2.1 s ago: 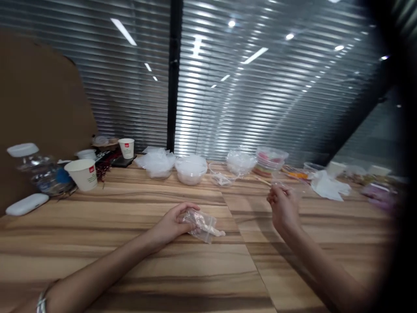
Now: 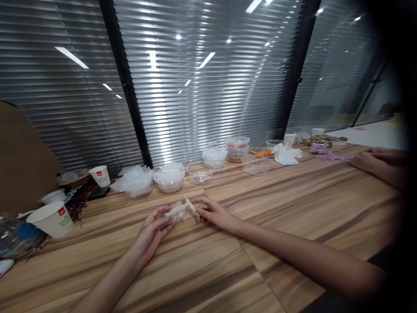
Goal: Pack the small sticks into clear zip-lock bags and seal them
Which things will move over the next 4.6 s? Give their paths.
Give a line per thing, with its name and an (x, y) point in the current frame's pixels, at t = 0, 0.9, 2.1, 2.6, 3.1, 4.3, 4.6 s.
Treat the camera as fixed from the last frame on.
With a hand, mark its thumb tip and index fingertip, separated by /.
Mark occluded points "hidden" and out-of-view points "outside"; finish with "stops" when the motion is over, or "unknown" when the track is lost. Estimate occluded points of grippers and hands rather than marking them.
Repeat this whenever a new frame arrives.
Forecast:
clear zip-lock bag with sticks: (176, 212) (179, 222) (177, 219) (178, 220) (178, 220) (179, 223) (180, 217)
small pale stick: (192, 208) (196, 208) hidden hidden (194, 206) (185, 221) (185, 215)
left hand: (172, 217)/(170, 208) (178, 222)/(178, 212) (180, 219)/(177, 210) (178, 219)/(178, 211) (179, 223)/(178, 213) (181, 228)/(182, 212) (173, 216)/(177, 203)
right hand: (198, 208)/(192, 201) (204, 210)/(205, 209) unknown

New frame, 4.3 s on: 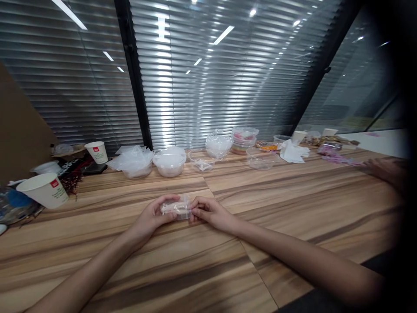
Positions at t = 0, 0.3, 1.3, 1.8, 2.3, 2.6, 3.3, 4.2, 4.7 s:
clear zip-lock bag with sticks: (177, 209) (178, 202) (181, 210) (174, 202) (173, 198) (173, 200) (178, 197) (177, 206) (178, 211)
small pale stick: (183, 207) (184, 201) (189, 205) (192, 196) (200, 190) (195, 193) (188, 196) (189, 200) (188, 204)
left hand: (178, 214)/(180, 198) (171, 201)/(176, 188) (179, 213)/(182, 197) (172, 206)/(174, 190) (168, 200)/(171, 188) (169, 202)/(170, 188) (171, 200)/(176, 198) (177, 207)/(180, 199) (179, 211)/(181, 195)
right hand: (194, 212)/(191, 213) (196, 201)/(195, 205) (194, 208)/(198, 206) (201, 194)/(202, 205) (211, 187)/(211, 197) (206, 191)/(206, 197) (201, 197)/(201, 198) (201, 194)/(204, 209) (198, 200)/(203, 211)

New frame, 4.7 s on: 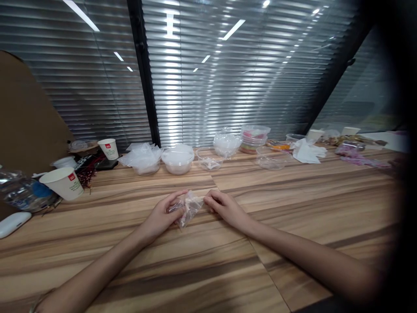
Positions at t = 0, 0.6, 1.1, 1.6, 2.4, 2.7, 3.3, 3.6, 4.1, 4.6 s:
clear zip-lock bag with sticks: (186, 208) (192, 218) (190, 212) (190, 211) (194, 230) (195, 236) (193, 230) (194, 228) (193, 238) (190, 236)
small pale stick: (196, 201) (197, 212) (194, 205) (189, 206) (195, 222) (197, 229) hidden hidden hidden hidden
left hand: (187, 208)/(189, 191) (192, 219)/(198, 202) (189, 216)/(190, 195) (191, 216)/(189, 198) (194, 224)/(194, 216) (195, 227)/(196, 220) (195, 231)/(202, 212) (195, 235)/(203, 212) (192, 240)/(203, 221) (191, 234)/(202, 218)
right hand: (207, 197)/(211, 208) (203, 204)/(214, 219) (206, 198)/(210, 210) (203, 205)/(200, 203) (201, 214)/(200, 211) (201, 216)/(202, 215) (202, 214)/(204, 213) (203, 214)/(205, 215) (203, 219)/(207, 221) (204, 219)/(205, 219)

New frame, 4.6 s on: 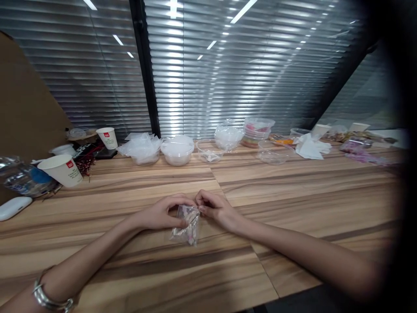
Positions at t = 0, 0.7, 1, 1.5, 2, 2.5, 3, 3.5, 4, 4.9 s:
clear zip-lock bag with sticks: (186, 224) (185, 225) (190, 220) (188, 208) (188, 208) (184, 213) (189, 222) (191, 229) (189, 233) (188, 216)
left hand: (187, 223)/(199, 208) (188, 224)/(195, 214) (187, 221)/(199, 200) (184, 206)/(187, 187) (182, 203)/(184, 198) (184, 206)/(189, 189) (189, 223)/(189, 208) (188, 219)/(188, 219) (188, 213)/(188, 218) (187, 208)/(187, 196)
right hand: (201, 209)/(202, 209) (198, 208)/(202, 209) (201, 202)/(205, 202) (195, 209)/(198, 203) (194, 211)/(188, 205) (193, 216)/(188, 218) (194, 219)/(194, 208) (194, 220)/(194, 213) (195, 220)/(197, 221) (196, 206)/(194, 205)

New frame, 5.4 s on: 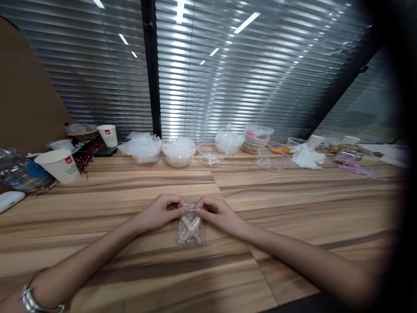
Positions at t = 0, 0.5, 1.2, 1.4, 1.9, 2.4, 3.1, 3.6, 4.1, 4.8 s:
clear zip-lock bag with sticks: (190, 224) (184, 226) (190, 223) (193, 226) (191, 231) (190, 227) (196, 193) (227, 133) (204, 151) hidden
left hand: (189, 209)/(186, 217) (191, 208)/(185, 215) (188, 208)/(187, 212) (191, 210)/(188, 215) (191, 210)/(185, 219) (189, 206)/(186, 215) (180, 190)/(183, 189) (180, 193)/(183, 193) stops
right hand: (196, 212)/(196, 218) (208, 192)/(201, 193) (201, 205)/(201, 216) (197, 214)/(201, 220) (197, 214)/(196, 219) (197, 212)/(197, 216) (209, 188)/(207, 193) (239, 132)/(235, 131) (201, 153)/(197, 150) (192, 145)/(191, 132)

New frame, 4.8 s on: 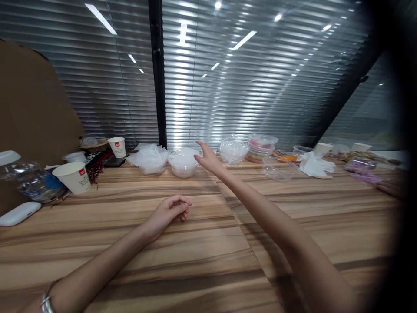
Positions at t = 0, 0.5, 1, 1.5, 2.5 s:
empty clear zip-lock bag: hidden (184, 157) (190, 198) (184, 204) (166, 192)
empty clear zip-lock bag: hidden hidden (192, 201) (187, 207) (213, 205)
left hand: (188, 204)/(190, 205) (187, 202)/(189, 199) (190, 207)/(194, 194) (188, 203)/(194, 203) (183, 198)/(174, 174)
right hand: (197, 155)/(196, 142) (193, 158)/(187, 154) (205, 214)/(198, 215) (198, 215)/(200, 212) (211, 192)/(213, 204)

